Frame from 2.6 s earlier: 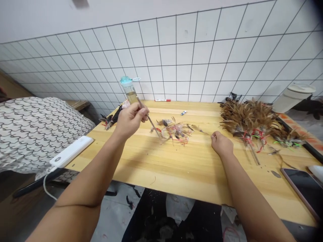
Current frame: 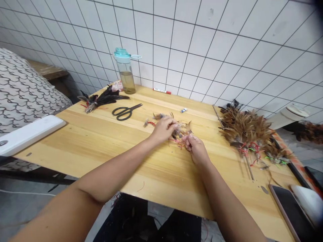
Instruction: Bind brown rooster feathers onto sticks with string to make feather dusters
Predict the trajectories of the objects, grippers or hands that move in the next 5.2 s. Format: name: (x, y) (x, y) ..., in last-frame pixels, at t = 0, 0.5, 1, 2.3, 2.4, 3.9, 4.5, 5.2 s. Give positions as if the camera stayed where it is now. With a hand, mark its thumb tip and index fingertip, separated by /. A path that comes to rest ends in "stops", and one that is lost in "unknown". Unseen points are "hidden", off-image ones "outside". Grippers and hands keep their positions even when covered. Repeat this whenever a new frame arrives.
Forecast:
small bunch of brown feathers: (189, 128) (183, 124) hidden (184, 131) (185, 130) (182, 131) (187, 131) (191, 129)
left hand: (177, 125)/(178, 126) (183, 131)/(180, 135) (186, 125)/(189, 125) (158, 116)/(161, 115) (156, 117)/(158, 117) (184, 134)/(177, 133) (168, 120)/(169, 120) (168, 124)/(170, 125)
right hand: (189, 133)/(183, 140) (182, 136)/(178, 141) unknown

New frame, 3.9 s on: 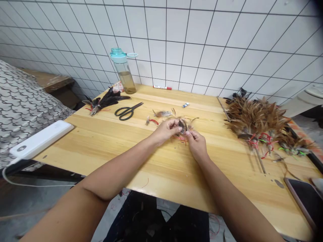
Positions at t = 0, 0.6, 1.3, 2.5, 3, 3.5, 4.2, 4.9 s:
small bunch of brown feathers: (184, 126) (189, 126) (192, 123) hidden (195, 123) (193, 123) (186, 129) (186, 128)
left hand: (185, 129)/(178, 129) (168, 117)/(170, 116) (169, 120)/(171, 121) (172, 119)/(173, 120) (176, 128)/(178, 129) (177, 127)/(178, 128) (182, 133)/(182, 134) (186, 132)/(181, 134)

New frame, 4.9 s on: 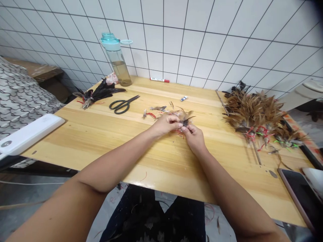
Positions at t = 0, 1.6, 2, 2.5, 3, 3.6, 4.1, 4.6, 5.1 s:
small bunch of brown feathers: (185, 121) (196, 116) (194, 117) (193, 117) (191, 117) (186, 120) (189, 120) (196, 117) (199, 117)
left hand: (185, 126)/(180, 127) (170, 120)/(175, 121) (168, 111)/(167, 111) (166, 117)/(173, 114) (173, 118)/(175, 119) (181, 124)/(180, 128) (177, 122)/(180, 122) (180, 128)/(184, 122) (178, 124)/(178, 125)
right hand: (182, 127)/(184, 133) (193, 121)/(190, 126) (190, 122)/(189, 127) (190, 122)/(188, 127) (189, 123)/(187, 127) (184, 125)/(185, 131) (184, 126)/(184, 129) (189, 121)/(188, 125) (192, 119)/(192, 124)

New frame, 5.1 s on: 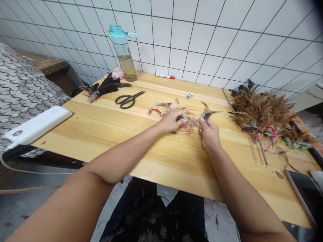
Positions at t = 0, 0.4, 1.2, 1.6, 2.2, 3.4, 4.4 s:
small bunch of brown feathers: (206, 114) (211, 114) (198, 117) (199, 118) (203, 116) (200, 117) (196, 117)
left hand: (184, 121)/(184, 122) (183, 115)/(181, 117) (191, 119)/(190, 121) (192, 123)/(193, 126) (187, 119)/(189, 119) (187, 120)/(185, 122) (190, 121)/(190, 122)
right hand: (200, 116)/(198, 121) (204, 115)/(202, 119) (192, 120)/(191, 126) (193, 120)/(196, 128) (196, 118)/(199, 125) (196, 121)/(196, 126) (191, 123)/(191, 126)

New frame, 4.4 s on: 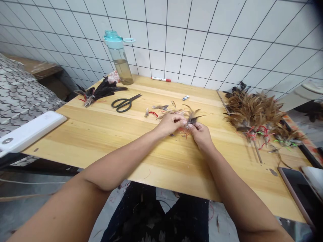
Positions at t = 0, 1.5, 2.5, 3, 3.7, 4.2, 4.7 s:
small bunch of brown feathers: (192, 119) (186, 116) (196, 115) (192, 117) (191, 118) (190, 118) (189, 119)
left hand: (187, 122)/(186, 124) (188, 122)/(181, 124) (186, 119)/(188, 116) (188, 122)/(185, 123) (184, 121)/(185, 123) (185, 122)/(184, 125) (188, 124)/(186, 126)
right hand: (188, 124)/(188, 128) (184, 126)/(184, 126) (191, 122)/(196, 129) (188, 125)/(194, 131) unknown

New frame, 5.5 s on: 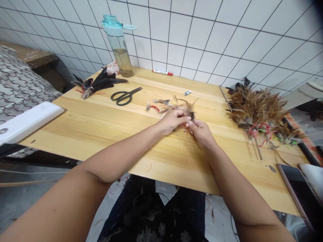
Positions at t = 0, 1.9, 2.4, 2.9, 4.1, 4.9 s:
small bunch of brown feathers: (191, 114) (209, 108) (202, 110) (194, 112) hidden (193, 114)
left hand: (195, 118)/(187, 121) (157, 103)/(157, 103) (171, 102)/(170, 100) (194, 118)/(186, 118) (171, 101)/(168, 103) (184, 112)/(183, 112)
right hand: (186, 120)/(187, 126) (205, 112)/(203, 119) unknown

